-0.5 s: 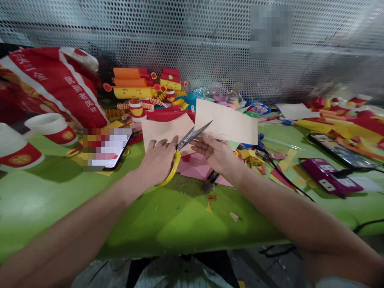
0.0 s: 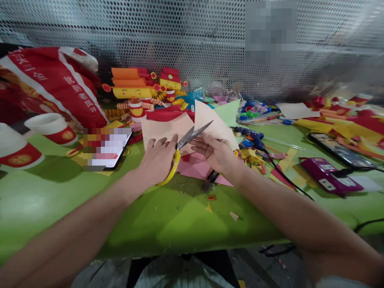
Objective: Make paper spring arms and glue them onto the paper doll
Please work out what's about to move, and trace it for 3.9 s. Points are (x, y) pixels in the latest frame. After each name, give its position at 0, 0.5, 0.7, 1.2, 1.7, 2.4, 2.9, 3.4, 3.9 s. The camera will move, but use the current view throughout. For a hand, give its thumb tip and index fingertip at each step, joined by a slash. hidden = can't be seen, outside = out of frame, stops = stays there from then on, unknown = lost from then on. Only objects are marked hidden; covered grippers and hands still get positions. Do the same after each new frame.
peach paper sheet: (207, 128) (206, 129) (206, 129) (214, 123) (220, 123) (218, 123) (212, 123) (209, 124) (213, 122)
left hand: (173, 155)/(176, 137) (171, 154)/(175, 136) (170, 153)/(174, 137) (169, 153)/(174, 136) (170, 153)/(174, 136) (170, 151)/(173, 136) (170, 149)/(172, 136) (167, 149)/(172, 136) (170, 157)/(174, 134)

